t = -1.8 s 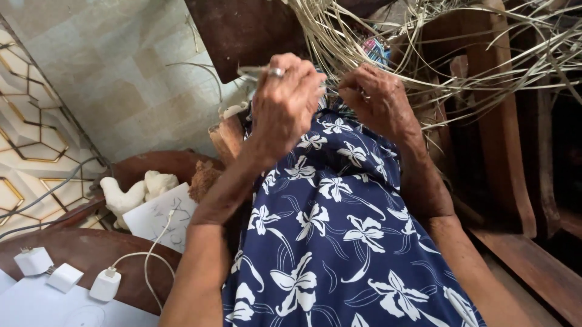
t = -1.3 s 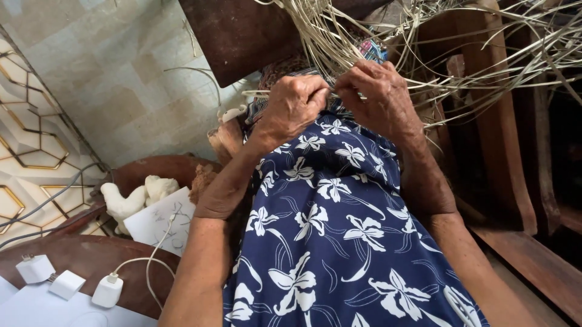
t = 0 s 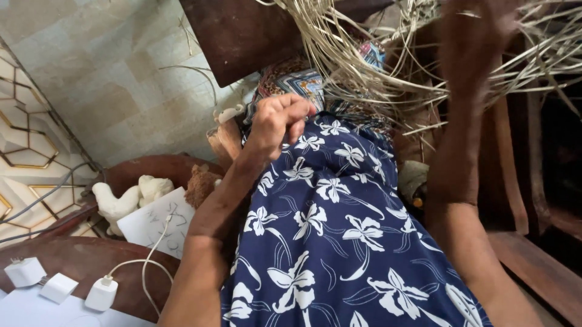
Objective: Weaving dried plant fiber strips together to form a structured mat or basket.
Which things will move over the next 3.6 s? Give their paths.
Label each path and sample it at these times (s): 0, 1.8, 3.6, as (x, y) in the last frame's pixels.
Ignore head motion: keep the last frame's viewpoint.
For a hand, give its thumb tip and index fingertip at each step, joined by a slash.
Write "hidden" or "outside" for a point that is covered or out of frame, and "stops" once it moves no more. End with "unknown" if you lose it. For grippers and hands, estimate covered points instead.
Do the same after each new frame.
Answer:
left hand: (308, 107)/(313, 116) (331, 103)/(345, 94) (286, 35)/(297, 41)

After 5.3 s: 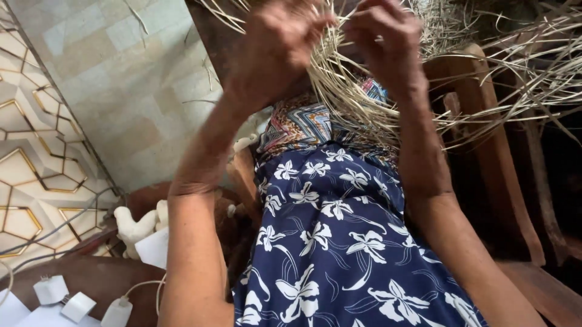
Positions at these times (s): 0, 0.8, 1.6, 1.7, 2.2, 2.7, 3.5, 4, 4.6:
left hand: (331, 24)/(325, 16) (297, 25)/(288, 30) (294, 28)/(295, 37) (299, 27)/(301, 36) (307, 28)/(307, 38) (298, 31)/(299, 37) (307, 14)/outside (309, 21)/(302, 36) (311, 35)/(310, 38)
right hand: (345, 22)/(348, 26) (347, 7)/(348, 15) (341, 10)/outside (318, 21)/(320, 15) (322, 18)/(321, 16) outside (338, 16)/(347, 13) (334, 21)/(341, 17) (334, 8)/(345, 1)

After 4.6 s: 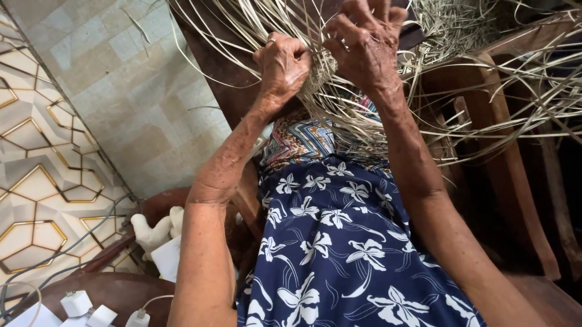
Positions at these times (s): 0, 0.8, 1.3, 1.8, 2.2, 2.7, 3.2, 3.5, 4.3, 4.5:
partly woven bundle of dried fiber strips: (317, 65) (315, 67) (317, 66) (320, 70) (321, 72) (319, 74) (317, 75) (320, 74) (328, 81) (326, 81)
left hand: (305, 57)/(303, 61) (311, 62)/(309, 61) (311, 64)/(311, 64) (311, 68)/(311, 67) (312, 74)/(309, 68) (312, 66)/(313, 67) (313, 61)/(311, 66) (316, 61)/(311, 73) (317, 68)/(317, 76) (315, 69)/(317, 74)
right hand: (324, 36)/(335, 29) (319, 55)/(324, 58) (322, 57)/(325, 60) (323, 58)/(329, 61) (318, 63)/(322, 66) (322, 72)/(325, 73) (320, 77)/(321, 77) (324, 74)/(325, 73) (333, 89)/(337, 105) (333, 94)/(333, 104)

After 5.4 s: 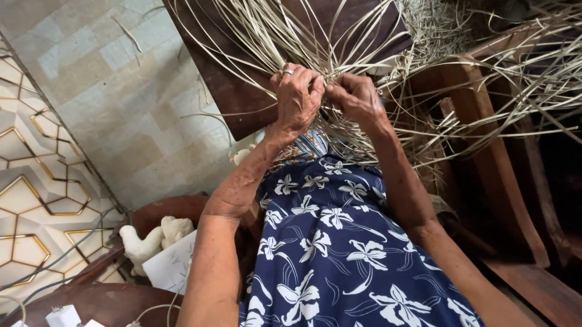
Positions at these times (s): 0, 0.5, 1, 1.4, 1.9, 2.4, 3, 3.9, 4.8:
partly woven bundle of dried fiber strips: (326, 82) (324, 84) (329, 83) (321, 80) (319, 88) (324, 89) (325, 95) (325, 93) (325, 90)
left hand: (322, 77)/(319, 81) (314, 73)/(315, 86) (315, 78)/(318, 87) (324, 77)/(317, 80) (322, 78)/(317, 86) (318, 84)/(314, 92) (318, 88)/(313, 94) (314, 83)/(310, 93) (315, 84)/(315, 88)
right hand: (327, 87)/(332, 98) (336, 84)/(335, 99) (331, 64)/(344, 66) (326, 69)/(327, 71) (321, 92)/(325, 91) (330, 86)/(340, 93) (329, 110)/(323, 104) (324, 101)/(322, 106) (329, 72)/(334, 80)

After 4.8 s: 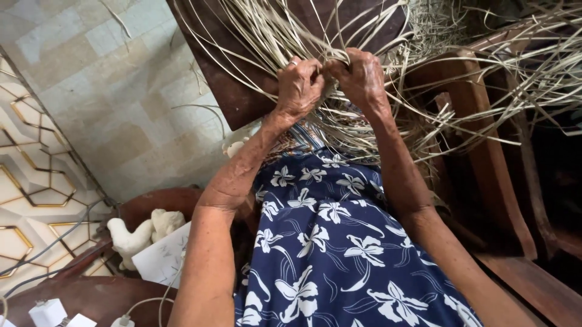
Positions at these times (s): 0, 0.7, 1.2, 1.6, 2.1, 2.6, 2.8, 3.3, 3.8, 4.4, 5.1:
partly woven bundle of dried fiber strips: (326, 80) (322, 76) (326, 87) (332, 81) (328, 81) (327, 78) (329, 77) (315, 68) (316, 71) (319, 69) (310, 72)
left hand: (316, 74)/(316, 78) (326, 81)/(328, 79) (325, 77)/(323, 82) (321, 71)/(317, 83) (340, 77)/(322, 83) (321, 69)/(323, 62) (325, 64)/(323, 66) outside/(249, 0) (281, 66)/(254, 77) (303, 64)/(305, 67) (289, 75)/(286, 85)
right hand: (331, 62)/(336, 70) (322, 81)/(331, 72) (332, 85)/(334, 81) (332, 90)/(336, 109) (337, 66)/(337, 79) (323, 102)/(335, 70) (306, 118)/(331, 82) (330, 126)/(336, 125) (346, 112)/(346, 124) (347, 115)/(350, 119) (331, 86)/(327, 79)

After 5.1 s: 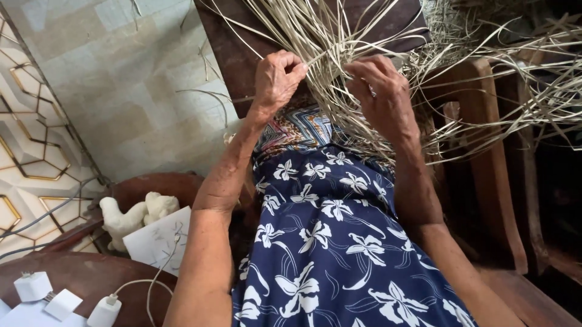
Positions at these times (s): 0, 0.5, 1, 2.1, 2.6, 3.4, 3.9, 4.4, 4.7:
left hand: (305, 64)/(301, 74) (313, 69)/(307, 71) (311, 70)/(315, 70) (317, 69)/(315, 75) (319, 70)/(317, 75) (312, 63)/(311, 60) (312, 61)/(310, 63) (311, 62)/(310, 71) (312, 61)/(308, 75)
right hand: (349, 77)/(345, 70) (311, 57)/(310, 59) (322, 81)/(325, 82) (324, 80)/(327, 85) (321, 53)/(326, 67) (320, 51)/(322, 55) (312, 67)/(321, 65) (324, 68)/(330, 70) (328, 74)/(325, 79)

